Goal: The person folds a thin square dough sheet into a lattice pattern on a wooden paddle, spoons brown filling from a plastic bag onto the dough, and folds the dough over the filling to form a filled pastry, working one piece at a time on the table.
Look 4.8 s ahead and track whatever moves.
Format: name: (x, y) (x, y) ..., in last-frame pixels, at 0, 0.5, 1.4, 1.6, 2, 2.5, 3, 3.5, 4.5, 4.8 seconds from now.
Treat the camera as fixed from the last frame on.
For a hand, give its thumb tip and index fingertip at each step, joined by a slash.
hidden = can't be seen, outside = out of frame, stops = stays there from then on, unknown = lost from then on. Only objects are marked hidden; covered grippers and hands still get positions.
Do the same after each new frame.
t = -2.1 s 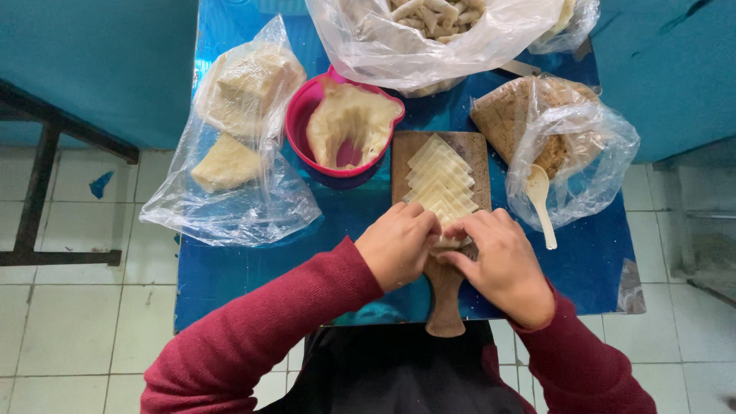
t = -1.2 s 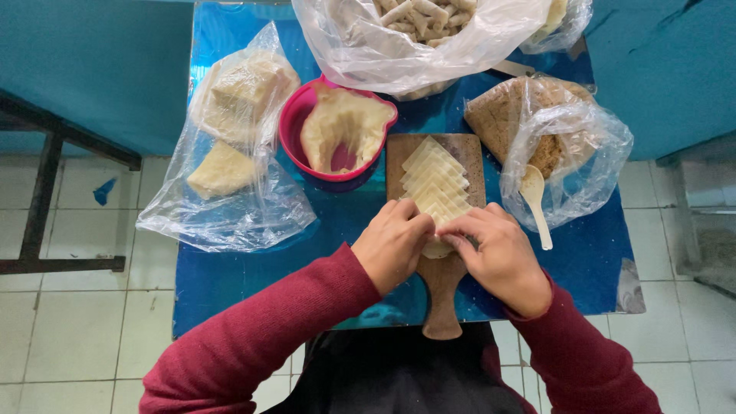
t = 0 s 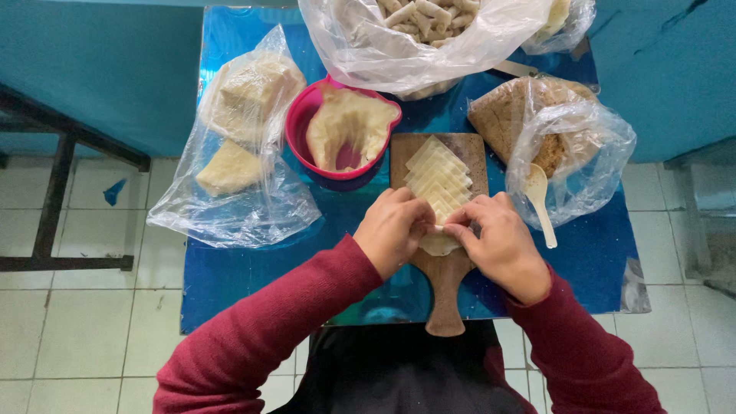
small cream plastic spoon: (539, 202) (539, 202) (539, 202) (539, 202) (539, 202) (539, 202) (541, 199) (566, 158) (581, 191) (486, 225)
thin pale dough wrapper: (438, 229) (440, 228) (441, 216) (438, 211) (444, 194) (487, 240) hidden hidden hidden hidden
left hand: (423, 227)/(428, 223) (419, 234)/(428, 228) (418, 229)/(424, 221) (421, 227)/(426, 216) (427, 225)/(431, 189) (457, 242)/(479, 217) (479, 114)/(461, 72) (435, 256)/(428, 156) (409, 245)/(403, 224) (403, 245)/(398, 227)
right hand: (449, 227)/(452, 224) (451, 231)/(448, 226) (454, 220)/(445, 211) (456, 225)/(441, 205) (456, 201)/(451, 184) (508, 238)/(513, 217) (535, 240)/(541, 212) (581, 158)/(585, 159) (623, 212)/(617, 208) (534, 238)/(528, 228)

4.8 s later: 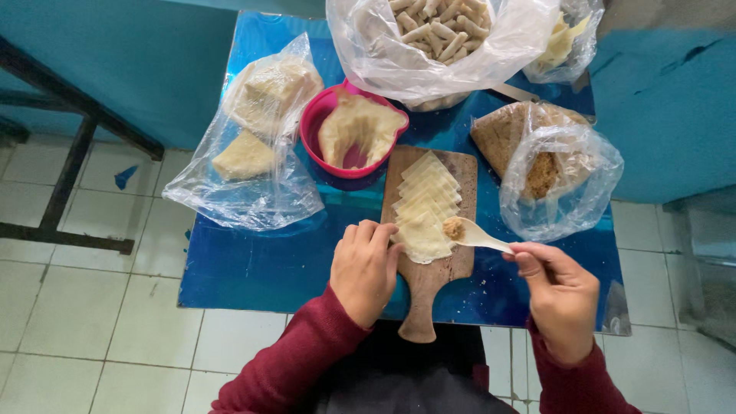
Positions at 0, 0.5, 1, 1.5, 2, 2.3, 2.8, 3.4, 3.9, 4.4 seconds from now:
small cream plastic spoon: (478, 237) (451, 240) (451, 243) (450, 242) (464, 238) (553, 209) (523, 213) stops
left hand: (398, 248)/(395, 230) (402, 241)/(395, 235) (402, 240)/(398, 234) (404, 233)/(401, 216) (411, 235)/(411, 208) (408, 232)/(404, 204) (409, 234)/(408, 209) (409, 248)/(424, 221) (413, 247)/(420, 221) (403, 260)/(420, 239)
right hand: (522, 253)/(517, 244) (485, 267)/(478, 255) (491, 273)/(478, 259) (493, 272)/(479, 259) (500, 253)/(496, 244) (578, 235)/(577, 229) (480, 244)/(489, 240) (440, 249)/(452, 238) (431, 249)/(442, 222) (436, 260)/(430, 244)

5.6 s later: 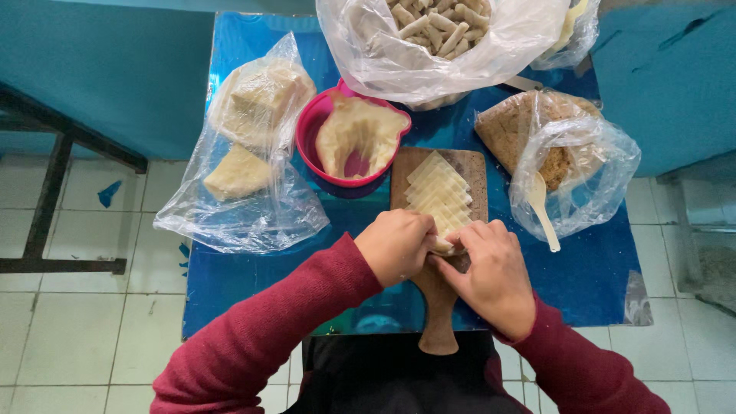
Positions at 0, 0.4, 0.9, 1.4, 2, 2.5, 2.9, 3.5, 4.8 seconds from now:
thin pale dough wrapper: (442, 244) (439, 242) (439, 239) (436, 239) (430, 236) (439, 239) (438, 240) (439, 233) (435, 225)
left hand: (427, 241)/(426, 238) (429, 237)/(427, 238) (427, 248)/(428, 236) (429, 243)/(425, 232) (420, 239)/(423, 223) (418, 242)/(426, 239) (418, 249)/(424, 242) (410, 243)/(426, 236) (414, 238)/(421, 229)
right hand: (437, 259)/(449, 244) (436, 255)/(449, 241) (443, 243)/(448, 242) (441, 244)/(450, 245) (444, 245)/(433, 231) (443, 243)/(447, 235) (449, 251)/(443, 239) (449, 239)/(450, 232) (445, 232)/(442, 226)

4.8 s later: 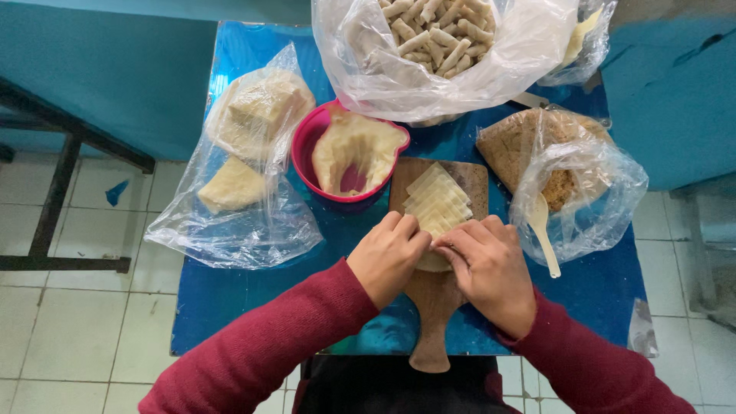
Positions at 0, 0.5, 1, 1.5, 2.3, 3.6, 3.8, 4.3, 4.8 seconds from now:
small cream plastic spoon: (542, 232) (542, 232) (542, 232) (542, 232) (542, 232) (573, 204) (566, 198) (584, 207) (476, 270)
wooden paddle board: (436, 246) (436, 246) (436, 246) (436, 246) (436, 246) (432, 251) (433, 264) (439, 272) (439, 272)
thin pale dough wrapper: (434, 244) (434, 241) (428, 230) (436, 219) (469, 280) hidden hidden hidden hidden
left hand: (412, 255)/(419, 247) (411, 254)/(420, 244) (420, 247)/(422, 215) (422, 254)/(421, 222) (468, 292)/(474, 275) (461, 329)/(467, 271) (466, 341)/(469, 282) (413, 284)/(408, 262) (414, 276)/(407, 269)
right hand: (443, 251)/(440, 245) (443, 248)/(442, 240) (448, 243)/(438, 230) (453, 230)/(448, 208) (526, 268)/(545, 247) (596, 210)/(596, 206) (589, 203)/(590, 196) (627, 221)/(628, 215) (518, 283)/(519, 269)

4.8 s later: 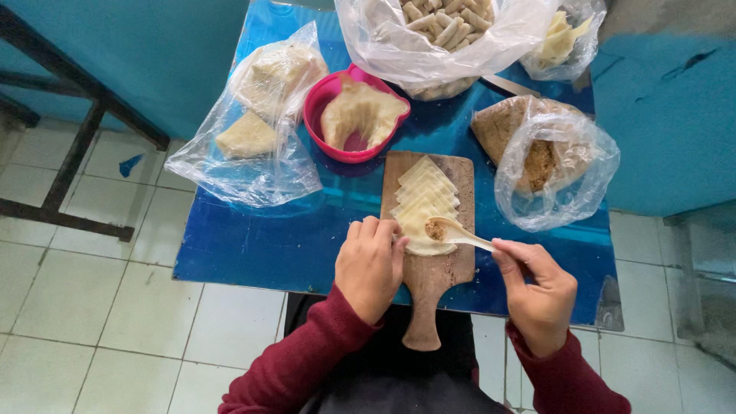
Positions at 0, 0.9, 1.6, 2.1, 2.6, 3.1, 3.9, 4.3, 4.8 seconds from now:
small cream plastic spoon: (460, 235) (461, 235) (540, 197) stops
left hand: (403, 239)/(397, 232) (404, 237)/(394, 234) (406, 237)/(402, 234) (410, 243)/(413, 227) (418, 246)/(427, 223) (415, 248)/(420, 229) (407, 251)/(417, 240) (413, 243)/(414, 234) (406, 252)/(414, 238)
right hand: (498, 252)/(501, 240) (501, 254)/(504, 243) (491, 233)/(487, 216) (451, 242)/(452, 231) (449, 250)/(458, 247) (437, 244)/(451, 234) (438, 258)/(436, 243) (438, 255)/(433, 241) (436, 257)/(426, 240)

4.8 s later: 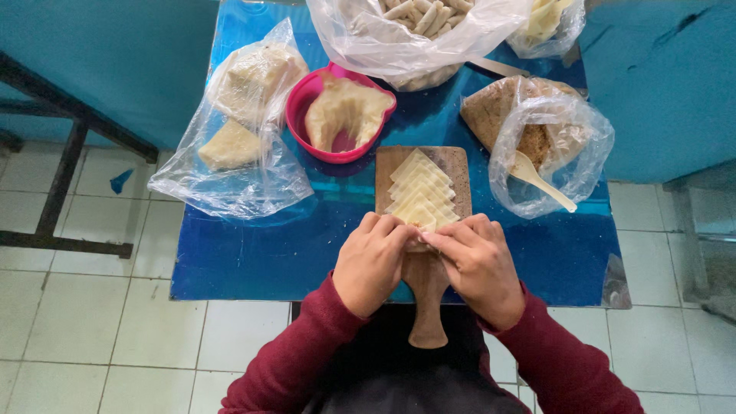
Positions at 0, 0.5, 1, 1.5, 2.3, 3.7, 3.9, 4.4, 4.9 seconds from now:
thin pale dough wrapper: (420, 236) (421, 230) (416, 223) (419, 224) (420, 224) (419, 223) (420, 225) (422, 221) (426, 215)
left hand: (406, 248)/(414, 233) (409, 233)/(410, 227) (406, 225)/(409, 217) (401, 235)/(410, 225) (402, 235)/(410, 221) (398, 232)/(408, 219) (410, 236)/(408, 222) (403, 221)/(404, 220) (403, 223)/(408, 220)
right hand: (438, 251)/(426, 234) (428, 233)/(430, 230) (429, 229)/(422, 215) (431, 233)/(425, 226) (431, 226)/(429, 221) (431, 225)/(429, 220) (431, 227)/(429, 222) (431, 225)/(440, 219) (434, 228)/(433, 224)

